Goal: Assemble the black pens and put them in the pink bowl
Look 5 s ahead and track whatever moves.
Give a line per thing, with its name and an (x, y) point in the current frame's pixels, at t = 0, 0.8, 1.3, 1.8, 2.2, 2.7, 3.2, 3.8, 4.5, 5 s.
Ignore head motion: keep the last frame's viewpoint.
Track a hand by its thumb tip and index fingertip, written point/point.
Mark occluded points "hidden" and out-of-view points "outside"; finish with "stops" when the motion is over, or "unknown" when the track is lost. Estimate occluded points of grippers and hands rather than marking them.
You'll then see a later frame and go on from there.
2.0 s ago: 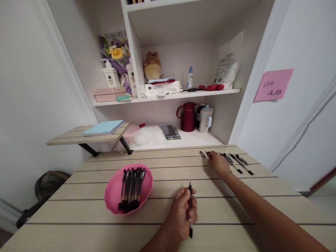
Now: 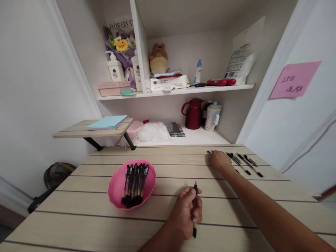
black pen: (195, 209) (194, 202) (193, 202) (208, 159) (209, 158) (212, 162) stops
black pen: hidden hidden hidden hidden hidden hidden hidden hidden (168, 195) (211, 221)
clear pen cap with black clip: hidden hidden hidden hidden hidden hidden hidden hidden (176, 189) (226, 220)
left hand: (194, 190)/(198, 192) (189, 186)/(189, 186) (185, 184)/(185, 182) (186, 185)/(190, 181) (188, 186)/(190, 183) (189, 186)/(191, 183) (188, 184)/(191, 189) (123, 182)/(125, 182) (171, 190)/(171, 190) (223, 217)/(217, 209)
right hand: (212, 157)/(214, 158) (199, 189)/(205, 202) (196, 214)/(204, 218) (216, 168)/(216, 168) (215, 165)/(215, 166) (211, 173)/(213, 174) (194, 200)/(194, 203) (194, 204)/(196, 206) (196, 196)/(194, 201) (211, 185)/(210, 199)

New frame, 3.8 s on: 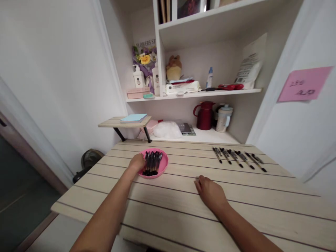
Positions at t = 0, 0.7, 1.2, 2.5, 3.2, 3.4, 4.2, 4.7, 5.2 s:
black pen: hidden (177, 170) (209, 190) (201, 182) stops
clear pen cap with black clip: hidden (182, 159) (212, 178) (214, 144) (209, 146) stops
left hand: (143, 160)/(144, 161) (180, 167)/(179, 168) (218, 186)/(215, 183) (201, 170)/(206, 173) (201, 171)/(207, 175) (201, 171)/(207, 174) (203, 170)/(206, 175) stops
right hand: (197, 182)/(200, 185) (199, 172)/(197, 178) (212, 167)/(210, 177) (215, 150)/(215, 148) (208, 148)/(209, 146) (212, 143)/(213, 143) (203, 161)/(202, 168) (203, 161)/(203, 168) (203, 162)/(204, 169)

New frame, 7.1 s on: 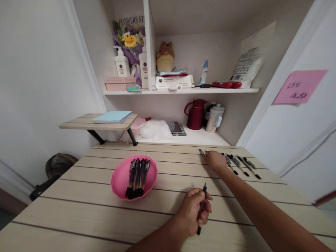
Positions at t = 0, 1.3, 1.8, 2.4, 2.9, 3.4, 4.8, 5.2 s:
black pen: (202, 209) (202, 208) (199, 202) (199, 164) (202, 156) (205, 160) stops
left hand: (204, 193)/(209, 199) (205, 193)/(209, 199) (195, 184)/(198, 187) (188, 179)/(194, 179) (192, 182)/(196, 181) (181, 172)/(182, 170) (217, 202)/(212, 207) (214, 203)/(210, 205)
right hand: (207, 157)/(208, 158) (205, 156)/(207, 156) (207, 157)/(210, 167) (205, 173)/(206, 178) (204, 163)/(205, 164) (202, 209)/(194, 203) (216, 184)/(208, 189) (216, 184)/(206, 190)

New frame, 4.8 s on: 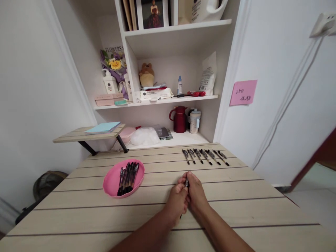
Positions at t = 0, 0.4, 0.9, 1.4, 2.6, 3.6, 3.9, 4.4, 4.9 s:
black pen: (184, 196) (182, 196) (183, 198) (181, 192) (176, 188) stops
clear pen cap with black clip: (186, 183) (185, 183) (187, 182) (183, 174) (177, 151) stops
left hand: (189, 186)/(188, 192) (187, 187)/(187, 191) (188, 189)/(190, 188) (183, 185)/(187, 187) (176, 178)/(181, 180) (177, 178)/(182, 180) (176, 177)/(182, 180) (176, 177)/(182, 180) (174, 176)/(179, 179)
right hand: (188, 172)/(184, 178) (187, 171)/(182, 179) (190, 170)/(185, 176) (190, 169)/(183, 172) (181, 154)/(181, 153) (190, 148)/(190, 149) (183, 153)/(186, 155) (180, 155)/(184, 154) (180, 153)/(182, 159)

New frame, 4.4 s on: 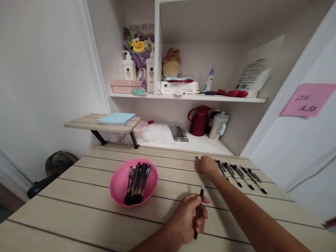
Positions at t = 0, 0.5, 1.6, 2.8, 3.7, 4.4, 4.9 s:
black pen: (199, 211) (197, 209) (197, 215) (197, 214) (196, 212) (190, 193) (197, 168)
small silver pen tip cone: (203, 187) (199, 184) (197, 190) (208, 171) hidden hidden hidden
left hand: (199, 197)/(206, 201) (197, 195)/(202, 198) (199, 194)/(202, 201) (200, 198)/(203, 203) (198, 196)/(203, 202) (182, 182)/(188, 182) (183, 183)/(190, 184)
right hand: (198, 162)/(202, 162) (201, 162)/(202, 170) (199, 184)/(197, 191) (208, 173)/(206, 174) (203, 169)/(206, 171) (195, 205)/(197, 210) (200, 174)/(201, 177)

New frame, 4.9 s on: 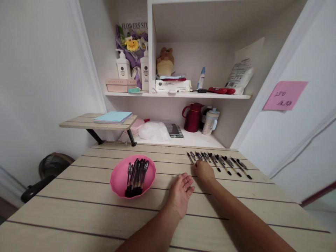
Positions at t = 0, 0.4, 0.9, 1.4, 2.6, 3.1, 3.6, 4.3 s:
black pen: hidden hidden hidden hidden hidden hidden (182, 201) (189, 207)
left hand: (179, 175)/(185, 175) (181, 176)/(187, 176) (182, 176)/(186, 176) (183, 177)/(187, 176) (139, 165)/(141, 163) unknown
right hand: (195, 166)/(196, 169) (195, 167)/(196, 167) (195, 166)/(195, 166) (195, 166)/(196, 166) (188, 195)/(188, 196) (187, 197)/(188, 198) (190, 179)/(183, 182) (196, 180)/(191, 189)

